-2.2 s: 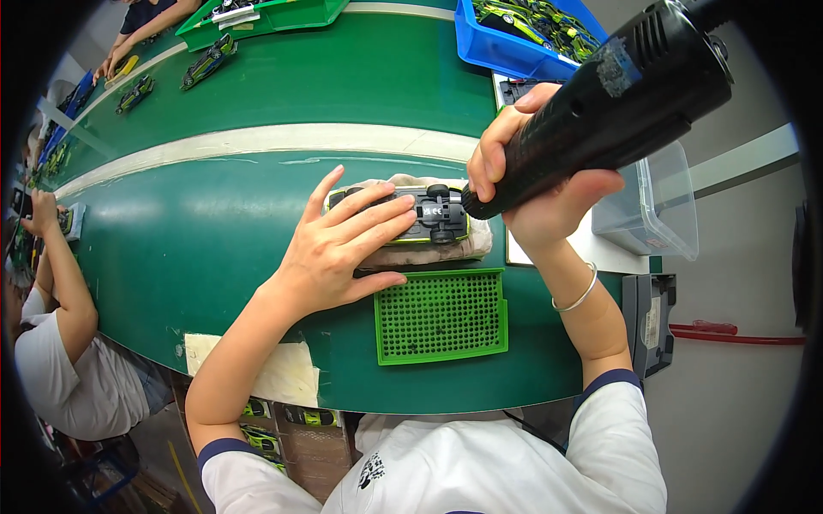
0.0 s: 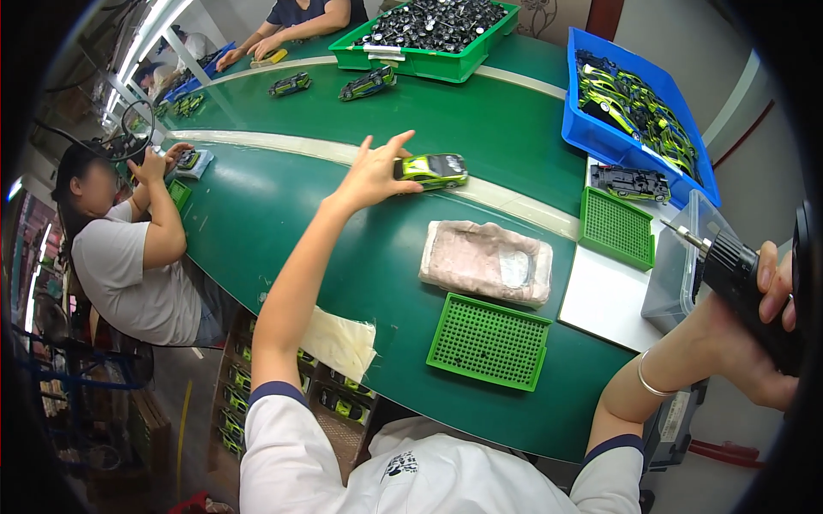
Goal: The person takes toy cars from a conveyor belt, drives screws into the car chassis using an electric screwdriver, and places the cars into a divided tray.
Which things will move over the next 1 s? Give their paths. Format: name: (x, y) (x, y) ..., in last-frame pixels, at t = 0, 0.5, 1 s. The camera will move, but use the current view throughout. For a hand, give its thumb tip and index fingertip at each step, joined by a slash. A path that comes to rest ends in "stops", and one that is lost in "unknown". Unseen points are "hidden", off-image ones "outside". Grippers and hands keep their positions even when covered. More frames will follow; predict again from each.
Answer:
lime green and black toy car: (431, 171) (244, 216) (411, 168)
black electric screwdriver: (756, 299) (738, 282) (743, 318)
left hand: (414, 191)/(406, 133) (237, 235)/(234, 194) (393, 202)/(392, 156)

